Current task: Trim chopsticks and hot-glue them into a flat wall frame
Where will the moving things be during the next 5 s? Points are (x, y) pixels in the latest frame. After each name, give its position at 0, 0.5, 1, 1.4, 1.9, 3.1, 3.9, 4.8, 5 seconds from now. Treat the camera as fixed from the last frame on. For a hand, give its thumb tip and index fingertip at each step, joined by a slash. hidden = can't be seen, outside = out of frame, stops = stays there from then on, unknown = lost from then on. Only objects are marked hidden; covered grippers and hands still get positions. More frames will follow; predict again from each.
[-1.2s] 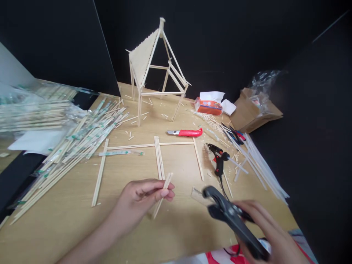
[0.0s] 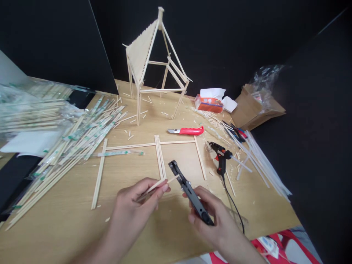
pair of wooden chopsticks: (147, 193) (143, 195) (145, 194) (147, 194) (151, 194) (152, 191) (128, 202) (124, 206) (124, 207)
black cutting pliers: (189, 191) (181, 189) (182, 190) (183, 190) (184, 191) (188, 196) (182, 194) (178, 191) (178, 191)
left hand: (166, 189)/(165, 188) (161, 190)/(165, 186) (162, 190)/(165, 186) (161, 191)/(166, 185) (165, 190)/(168, 188) (164, 185)/(165, 187) (158, 189)/(166, 181) stops
right hand: (192, 216)/(188, 205) (183, 211)/(181, 203) (184, 212)/(181, 205) (184, 209)/(181, 203) (185, 206)/(185, 209) (184, 217)/(185, 207) (179, 216)/(179, 208) (176, 211)/(174, 204) (176, 212)/(175, 205)

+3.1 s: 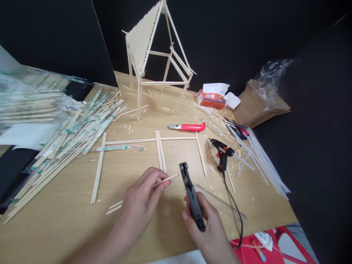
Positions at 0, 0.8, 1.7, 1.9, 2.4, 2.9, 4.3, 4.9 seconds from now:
pair of wooden chopsticks: (153, 187) (128, 198) (124, 202) (124, 203) (124, 203) (124, 203) (155, 178) (150, 186)
black cutting pliers: (190, 193) (185, 192) (182, 189) (182, 189) (183, 190) (183, 190) (251, 195) (254, 183)
left hand: (165, 182)/(166, 184) (159, 185)/(167, 178) (159, 186)/(165, 177) (158, 186)/(166, 178) (159, 186)/(166, 177) (158, 187)/(167, 178) (165, 175)/(172, 170) (172, 181)/(178, 178)
right hand: (184, 213)/(186, 203) (180, 212)/(179, 204) (176, 207)/(175, 200) (176, 208)/(175, 201) (176, 209)/(175, 203) (177, 206)/(176, 205) (253, 217)/(259, 207) (260, 191)/(258, 186)

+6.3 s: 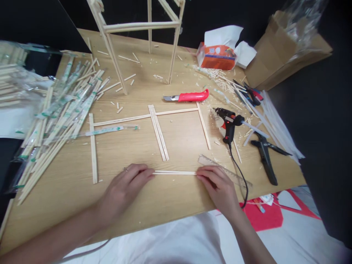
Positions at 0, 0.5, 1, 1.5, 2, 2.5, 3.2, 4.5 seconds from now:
pair of wooden chopsticks: (168, 173) (165, 171) (167, 171) (169, 170) (166, 171) (179, 169) (183, 168) (182, 168)
left hand: (147, 179)/(155, 174) (147, 174)/(149, 173) (147, 174)/(149, 176) (147, 175)/(149, 174) (145, 177)/(147, 177) (165, 177)/(178, 172) (172, 176)/(185, 170) (173, 176)/(184, 171)
right hand: (202, 177)/(198, 175) (202, 175)/(196, 171) (201, 174)/(195, 170) (207, 174)/(203, 164) (202, 168)/(196, 167) (202, 169)/(196, 168) (208, 168)/(203, 165) (206, 167)/(202, 166)

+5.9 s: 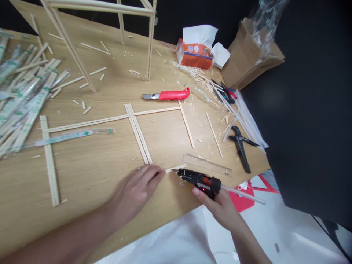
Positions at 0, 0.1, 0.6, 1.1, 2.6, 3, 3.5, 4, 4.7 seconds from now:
black hot glue gun: (201, 182) (201, 182) (199, 181) (203, 180) (207, 176) (203, 176) (214, 174) (209, 174) (213, 173)
right hand: (196, 190)/(191, 182) (195, 190)/(190, 182) (195, 189)/(189, 177) (198, 188)/(192, 177) (203, 184)/(198, 175) (199, 184)/(192, 171) (209, 180)/(203, 171) (206, 180)/(201, 179) (208, 180)/(204, 182)

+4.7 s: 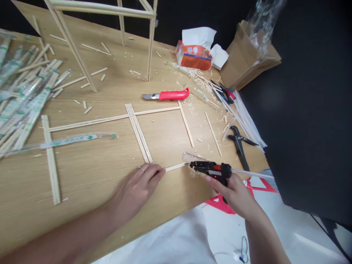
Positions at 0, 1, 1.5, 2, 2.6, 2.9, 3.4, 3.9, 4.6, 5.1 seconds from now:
pair of wooden chopsticks: (166, 170) (166, 170) (148, 175) stops
black hot glue gun: (212, 171) (188, 165) (188, 164) (196, 174) (161, 186) (158, 186) (157, 183) (157, 183) (169, 178) (184, 172)
left hand: (155, 178)/(166, 172) (153, 179)/(165, 170) (120, 191)/(132, 177) (122, 188)/(130, 175) (119, 190)/(127, 173) (118, 191)/(127, 173) (114, 190)/(127, 173) (117, 191)/(127, 174) (119, 190)/(128, 174) (121, 188)/(128, 174)
right hand: (208, 178)/(204, 180) (187, 168)/(185, 166) (187, 168)/(185, 166) (185, 175)/(187, 173) (152, 199)/(164, 192) (148, 198)/(163, 193) (148, 197)/(157, 188) (148, 196)/(160, 189) (160, 190)/(165, 182) (177, 183)/(178, 176)

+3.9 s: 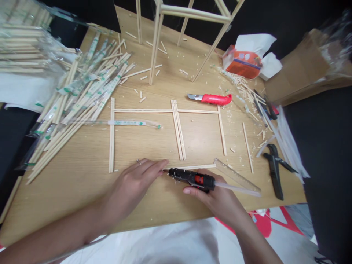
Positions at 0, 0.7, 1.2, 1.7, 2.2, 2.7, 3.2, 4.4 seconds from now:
black hot glue gun: (193, 180) (204, 179) (219, 178) (217, 178) (215, 177) (213, 176) (215, 175) (231, 175)
left hand: (155, 175)/(167, 163) (158, 176)/(167, 164) (159, 175)/(167, 164) (162, 174)/(168, 162) (173, 175)/(176, 168) (177, 170)/(179, 169) stops
right hand: (186, 190)/(193, 186) (196, 188)/(199, 181) (212, 186)/(210, 179) (210, 186)/(209, 180) (208, 186)/(203, 172) (207, 185)/(202, 172) (209, 184)/(202, 169) (225, 183)/(218, 169)

